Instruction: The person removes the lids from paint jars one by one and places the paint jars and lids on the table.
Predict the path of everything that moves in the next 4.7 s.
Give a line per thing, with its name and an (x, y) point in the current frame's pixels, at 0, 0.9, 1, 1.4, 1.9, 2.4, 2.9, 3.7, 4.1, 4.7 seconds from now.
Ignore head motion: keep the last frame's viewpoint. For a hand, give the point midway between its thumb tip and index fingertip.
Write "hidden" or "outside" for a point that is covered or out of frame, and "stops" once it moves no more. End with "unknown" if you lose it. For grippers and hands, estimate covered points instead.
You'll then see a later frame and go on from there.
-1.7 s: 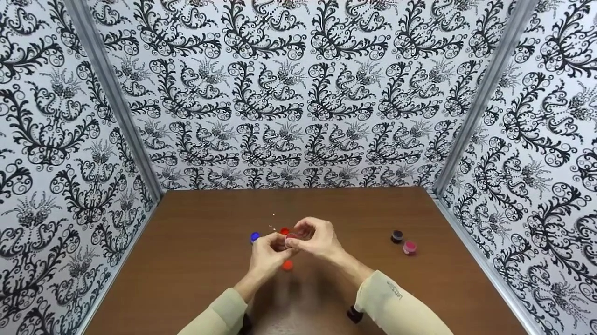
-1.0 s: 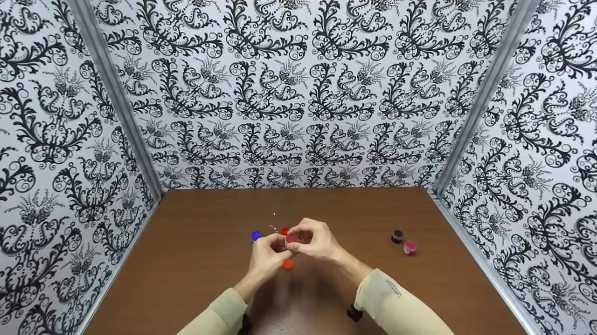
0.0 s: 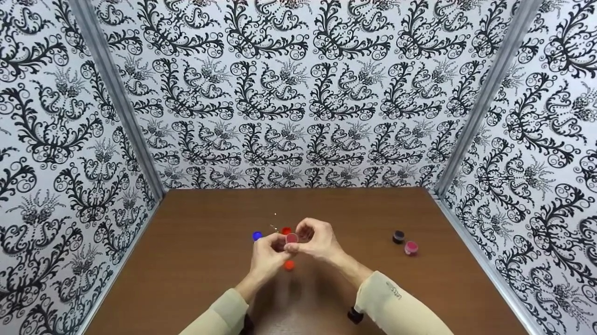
dark red paint jar: (290, 244) (291, 244) (291, 244) (290, 243) (290, 244) (290, 244) (286, 241) (284, 242) (281, 242) (273, 237)
left hand: (297, 248) (301, 249) (301, 249) (299, 247) (297, 247) (297, 247) (294, 243) (292, 246) (288, 246) (280, 241)

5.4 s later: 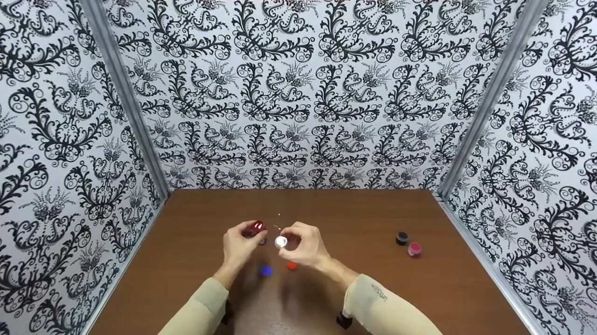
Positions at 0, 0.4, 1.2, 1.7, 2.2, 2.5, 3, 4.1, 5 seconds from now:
dark red paint jar: (257, 227) (253, 228) (245, 228) (240, 229) (238, 231) (238, 233) stops
dark red jar lid: (281, 242) (278, 246) (263, 257) (256, 263) (251, 264) (247, 265) (245, 269) stops
left hand: (265, 231) (260, 231) (252, 231) (247, 234) (244, 236) (242, 238) (243, 240) (240, 243) (256, 241)
right hand: (283, 246) (279, 251) (265, 263) (259, 268) (253, 270) (249, 272) (246, 277) (248, 263) (288, 253)

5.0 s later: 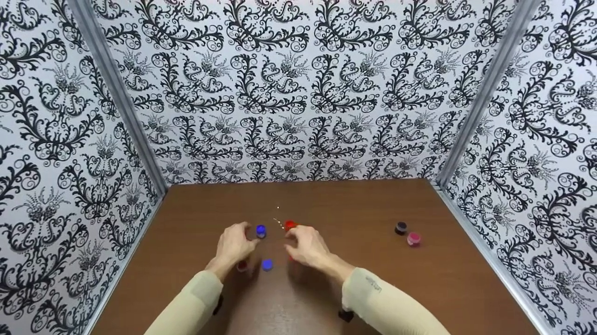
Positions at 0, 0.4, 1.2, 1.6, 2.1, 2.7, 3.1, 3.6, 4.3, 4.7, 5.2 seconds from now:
pink paint jar with lid: (414, 239) (414, 239) (414, 239) (414, 239) (414, 239) (414, 239) (413, 239) (413, 239) (411, 242) (397, 237) (377, 234)
left hand: (256, 236) (274, 241) (306, 248) (323, 253) (345, 259) (364, 267) (377, 265) (376, 267) (374, 262) (370, 248) (363, 236)
right hand: (288, 246) (310, 246) (355, 239) (381, 242) (405, 247) (416, 245) (414, 243) (413, 243) (410, 245) (396, 241) (377, 238)

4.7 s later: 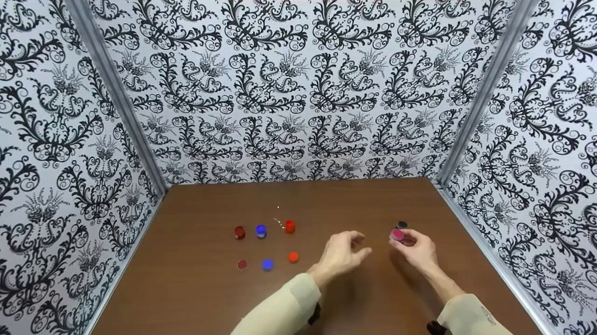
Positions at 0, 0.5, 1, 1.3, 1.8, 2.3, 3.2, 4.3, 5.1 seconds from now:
pink paint jar with lid: (397, 236) (377, 233) (365, 235) (360, 235) (350, 236) (343, 237) (340, 230) stops
left hand: (371, 247) (363, 235) (363, 235) (362, 237) (355, 239) (350, 239) (344, 231) stops
right hand: (396, 240) (377, 237) (365, 241) (358, 242) (350, 244) (343, 246) (338, 239) stops

